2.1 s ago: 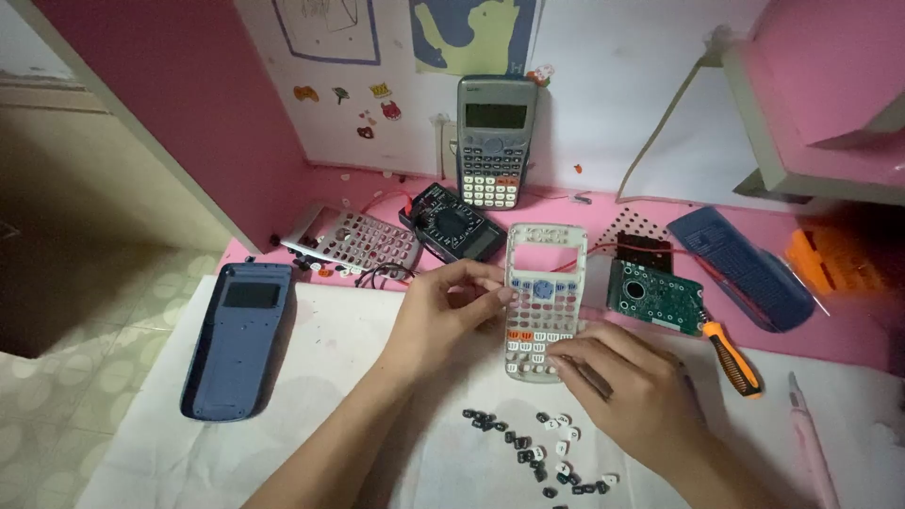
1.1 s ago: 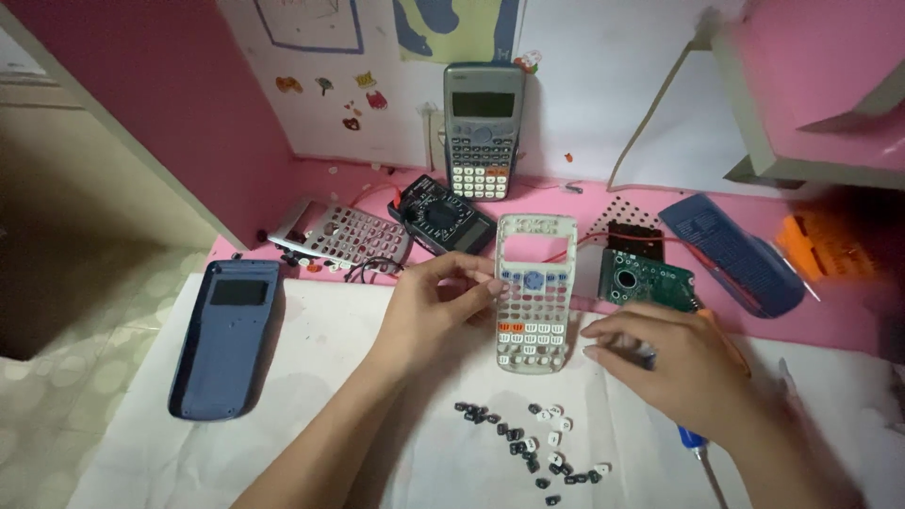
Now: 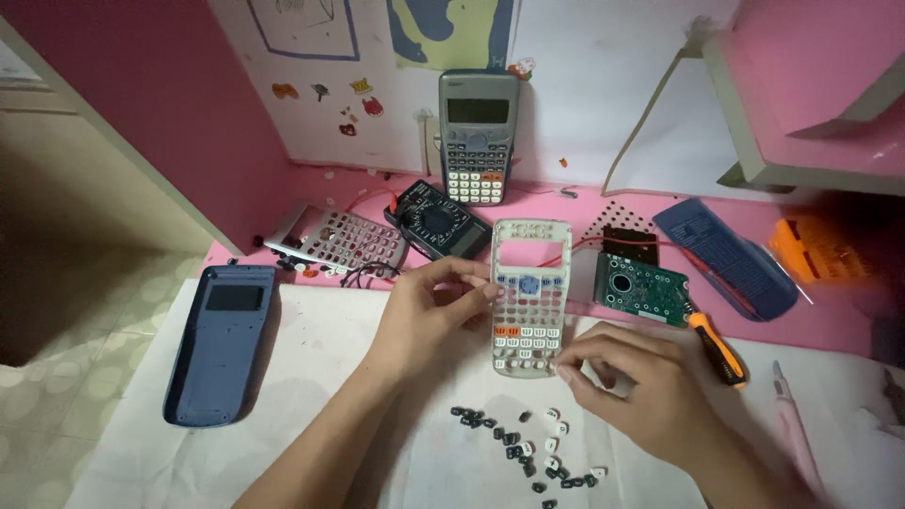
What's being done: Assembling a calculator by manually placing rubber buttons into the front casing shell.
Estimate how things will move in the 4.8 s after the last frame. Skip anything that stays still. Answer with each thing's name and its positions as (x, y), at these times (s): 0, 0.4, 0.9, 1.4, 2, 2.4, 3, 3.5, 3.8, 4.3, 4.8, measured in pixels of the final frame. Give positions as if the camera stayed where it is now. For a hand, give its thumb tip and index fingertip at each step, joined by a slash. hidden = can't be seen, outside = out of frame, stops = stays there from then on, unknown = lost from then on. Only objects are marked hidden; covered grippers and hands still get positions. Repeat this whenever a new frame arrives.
small white calculator button: hidden hidden hidden hidden (581, 356) (561, 357) (554, 358) stops
small white calculator button: (553, 366) (546, 354) stops
right hand: (560, 363)/(565, 365) (553, 348)/(557, 350) (544, 356)/(544, 356) (547, 345)/(556, 348) (587, 360)/(581, 353) (569, 361)/(564, 349) (560, 353)/(556, 349) (560, 360)/(560, 355) (559, 358)/(560, 357) (559, 364)/(556, 354) (555, 363)/(555, 363)

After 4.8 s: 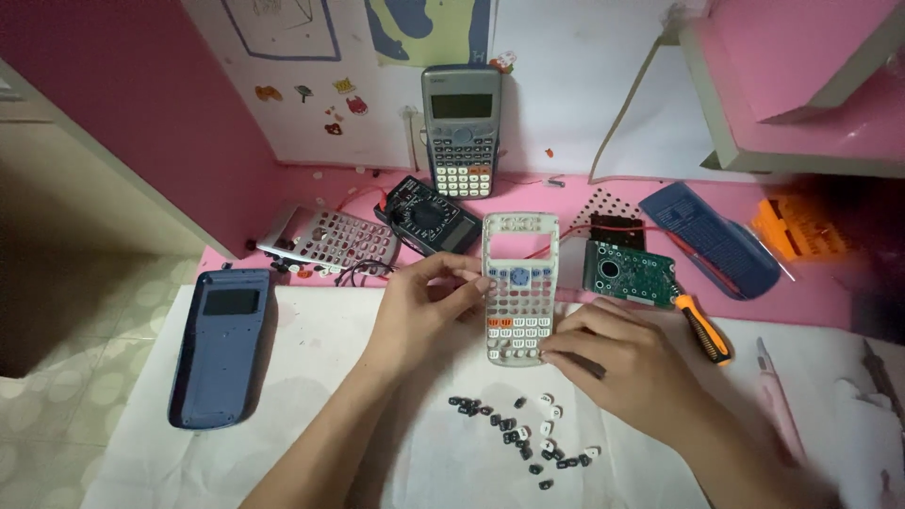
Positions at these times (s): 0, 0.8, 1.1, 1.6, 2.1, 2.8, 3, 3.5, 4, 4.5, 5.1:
small white calculator button: (547, 399) (547, 399) (547, 399) (542, 399) (539, 386) (534, 368) (533, 368) (532, 374) (548, 375) hidden hidden
right hand: (544, 349)/(544, 349) (554, 358)/(551, 354) (567, 390)/(552, 392) (555, 402)/(536, 404) (542, 393)/(539, 389) (540, 371)/(534, 363) (537, 370)/(530, 363) (534, 380)/(532, 369) (550, 387)/(542, 376) (527, 426)/(516, 431) (520, 430)/(516, 436)

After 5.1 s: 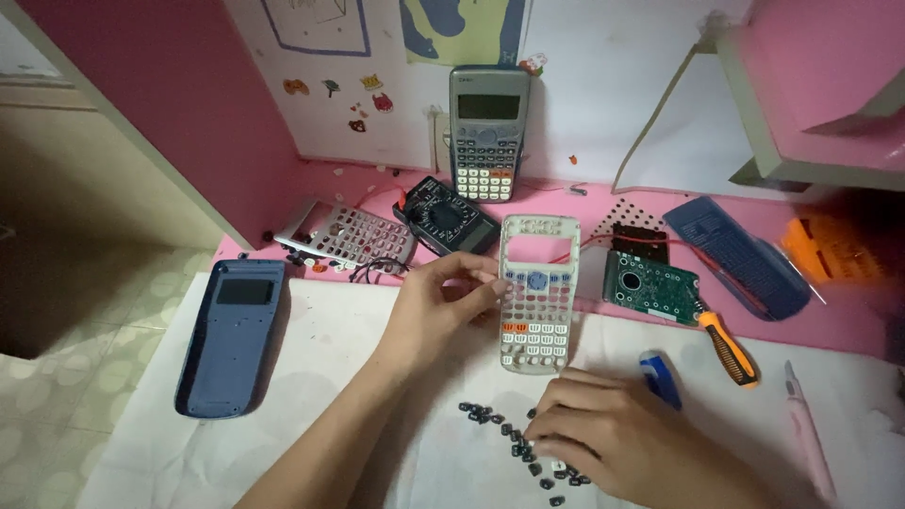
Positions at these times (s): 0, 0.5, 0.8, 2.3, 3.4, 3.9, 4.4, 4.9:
small white calculator button: (560, 351) hidden hidden hidden (565, 332) (566, 344) stops
small white calculator button: (533, 443) (550, 370) (540, 365) (529, 358) stops
right hand: (534, 440)/(529, 446) (560, 373)/(556, 369) (550, 371)/(539, 362) (537, 366)/(529, 364) (556, 355)/(555, 347) (627, 329)/(582, 333) (683, 294)/(622, 306) (688, 288)/(621, 304)

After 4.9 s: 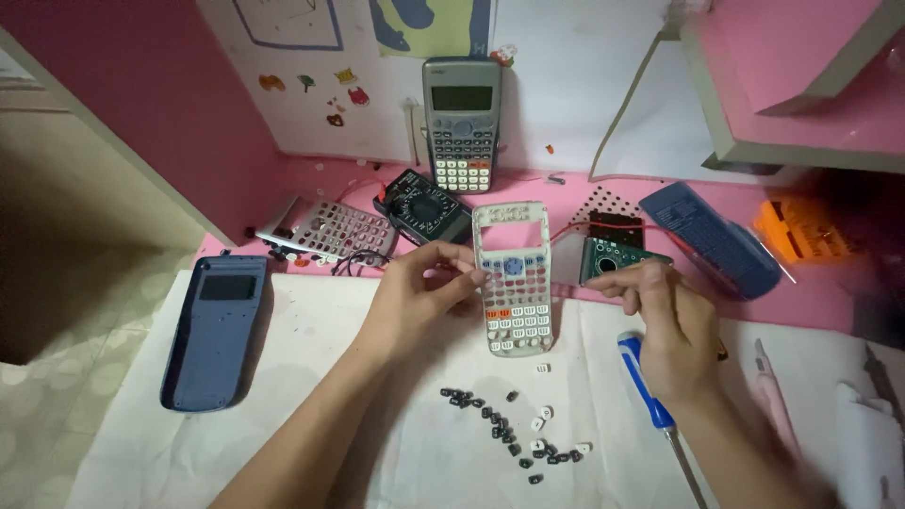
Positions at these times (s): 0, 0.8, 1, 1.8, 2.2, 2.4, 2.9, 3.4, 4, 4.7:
right hand: (655, 270)/(595, 288) (651, 272)/(594, 292) (651, 272)/(595, 291) (646, 274)/(591, 290) (643, 271)/(590, 291) (639, 276)/(590, 288) stops

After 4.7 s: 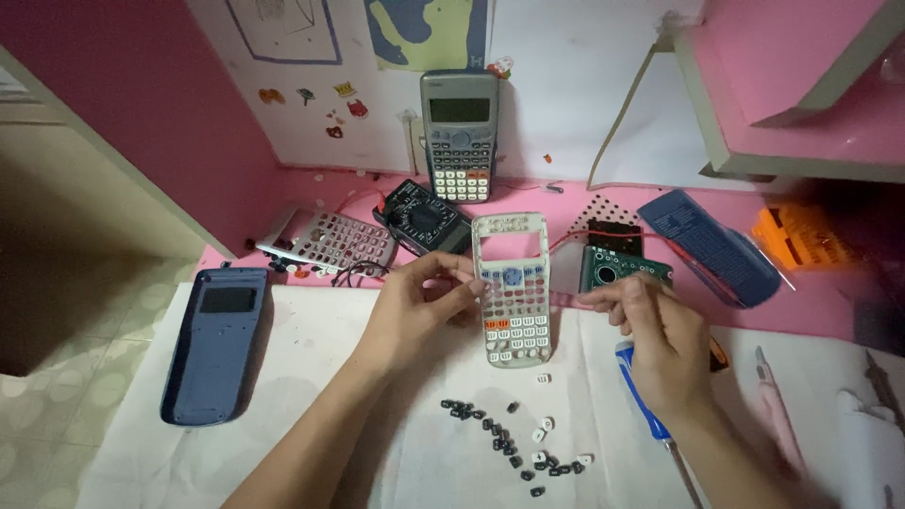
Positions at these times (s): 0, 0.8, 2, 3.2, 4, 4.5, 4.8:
small white calculator button: (543, 378) (543, 378) (555, 339) (559, 332) (515, 357) stops
right hand: (632, 285)/(586, 300) (632, 287)/(588, 300) (564, 346)/(561, 340) (562, 347)/(560, 330) (514, 364)/(515, 354) (519, 364)/(527, 356) (517, 364)/(522, 356)

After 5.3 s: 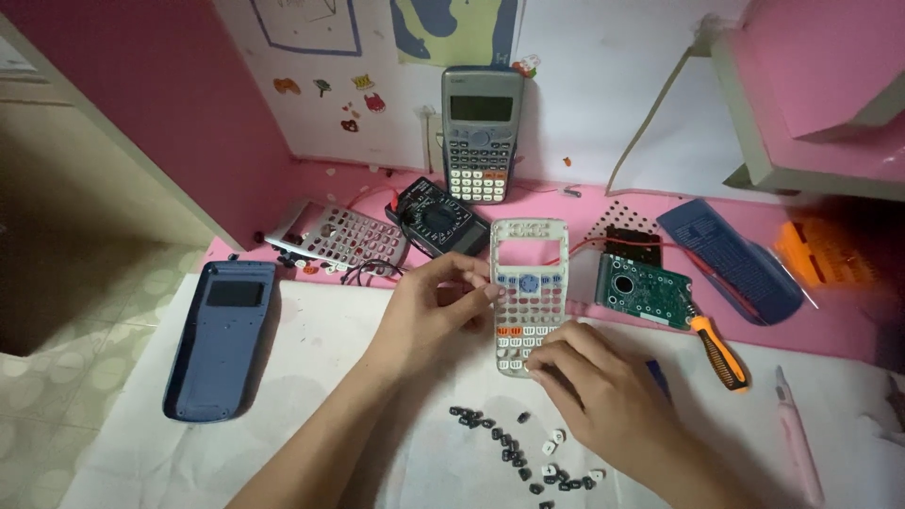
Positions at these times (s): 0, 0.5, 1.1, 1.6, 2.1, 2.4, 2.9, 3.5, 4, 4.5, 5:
small white calculator button: (597, 474) (597, 474) (597, 474) (597, 474) (597, 474) (597, 474) (597, 474) (597, 474) (597, 474) (584, 411) (557, 358)
right hand: (538, 369)/(537, 370) (539, 376)/(542, 379) (532, 374)/(541, 375) (537, 365)/(540, 368) (543, 361)/(544, 360) (549, 357)/(549, 357) (571, 343)/(573, 347) (561, 413)/(561, 416) (599, 504)/(588, 471) (586, 424)/(590, 418) (563, 371)/(561, 356)

